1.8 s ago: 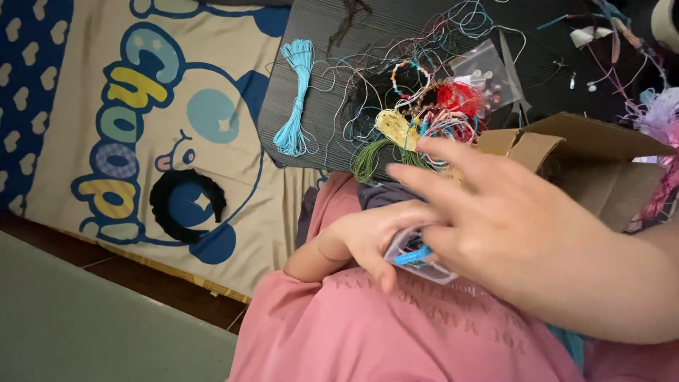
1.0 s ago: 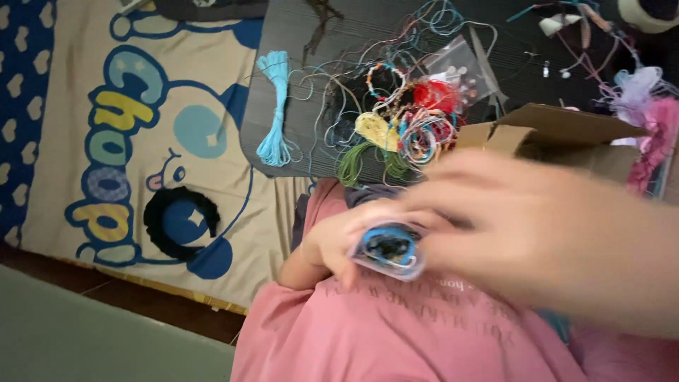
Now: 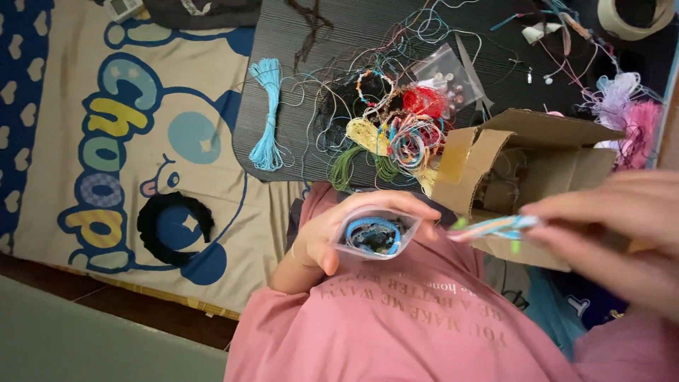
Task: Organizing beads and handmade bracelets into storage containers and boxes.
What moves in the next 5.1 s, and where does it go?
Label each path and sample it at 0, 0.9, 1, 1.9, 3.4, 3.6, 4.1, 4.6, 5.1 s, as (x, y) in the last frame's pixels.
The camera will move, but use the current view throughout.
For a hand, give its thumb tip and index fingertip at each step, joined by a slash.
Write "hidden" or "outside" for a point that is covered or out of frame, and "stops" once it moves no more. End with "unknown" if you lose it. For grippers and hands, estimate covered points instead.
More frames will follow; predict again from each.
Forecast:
clear zip bag of bracelets: (375, 235) (382, 236) (372, 236) (382, 238) (391, 253) (385, 246) (403, 251) (397, 243) (388, 237)
multicolored woven bracelet with green beads: (490, 228) (386, 231) (419, 243) (346, 269) hidden (373, 246) (392, 249) (386, 243) (379, 239)
white and blue bracelet with blue beads: hidden hidden hidden hidden hidden hidden hidden (537, 175) (489, 213)
left hand: (327, 264)/(432, 213) (339, 270)/(411, 208) (333, 270)/(425, 215) (362, 278)/(412, 234) (385, 287)/(415, 238) (341, 281)/(437, 227) (372, 284)/(452, 233) (366, 274)/(447, 227) (346, 271)/(443, 211)
right hand: (534, 238)/(519, 212) (421, 230)/(407, 214) (458, 236)/(439, 215) (380, 266)/(366, 251) (424, 262)/(402, 258) (479, 251)/(453, 237) (489, 174)/(476, 154) (573, 188)/(545, 153) (531, 229)/(518, 202)

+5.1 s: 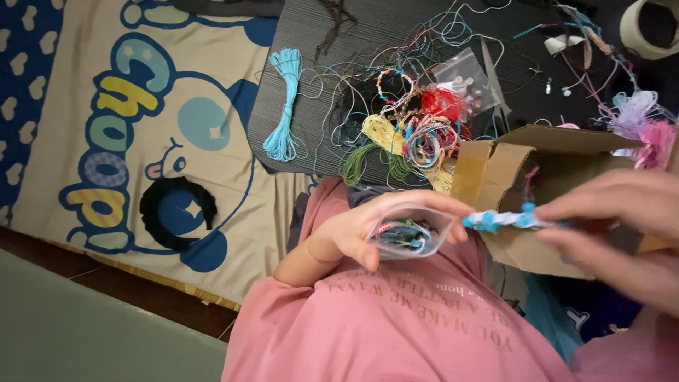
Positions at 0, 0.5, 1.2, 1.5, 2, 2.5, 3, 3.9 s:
clear zip bag of bracelets: (408, 232) (367, 241) (376, 236) (382, 237) (377, 232) (380, 224) (424, 169) (420, 147)
multicolored woven bracelet with green beads: (401, 233) (370, 244) (375, 235) (379, 235) (376, 231) (378, 223) hidden hidden
white and blue bracelet with blue beads: (507, 218) (478, 214) (459, 207) (464, 208) (461, 211) (470, 208) (494, 192) (454, 224)
left hand: (369, 262)/(465, 211) (304, 251)/(416, 248) (320, 262)/(433, 232) (327, 264)/(434, 225) (319, 253)/(429, 214) (350, 237)/(437, 198) (405, 116)/(387, 74) (445, 246)/(442, 240)
right hand: (549, 237)/(538, 209) (497, 196)/(491, 176) (496, 206)/(482, 200) (499, 206)/(487, 206) (493, 217)/(481, 209) (503, 214)/(495, 202) (528, 211)/(526, 190) (459, 283)/(470, 259)

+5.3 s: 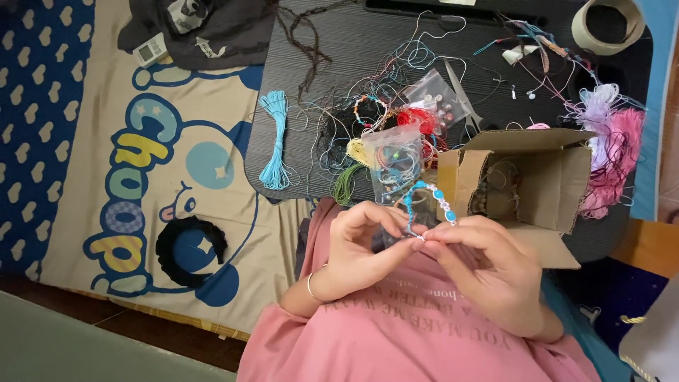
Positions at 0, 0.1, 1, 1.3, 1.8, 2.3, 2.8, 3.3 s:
white and blue bracelet with blue beads: (428, 210) (426, 210) (438, 218) (428, 219) (430, 219) (437, 226) (425, 220) (403, 220)
left hand: (419, 241)/(395, 237) (419, 241)/(392, 235) (418, 245)/(419, 228) (418, 241)/(407, 231) (419, 241)/(416, 221) (409, 246)/(397, 236) (417, 251)/(398, 218) (410, 240)/(378, 214)
right hand: (431, 249)/(437, 234) (433, 245)/(439, 234) (452, 251)/(461, 228) (437, 257)/(449, 223) (432, 249)/(433, 239) (439, 254)/(444, 250) (437, 258)/(441, 229) (438, 252)/(449, 243)

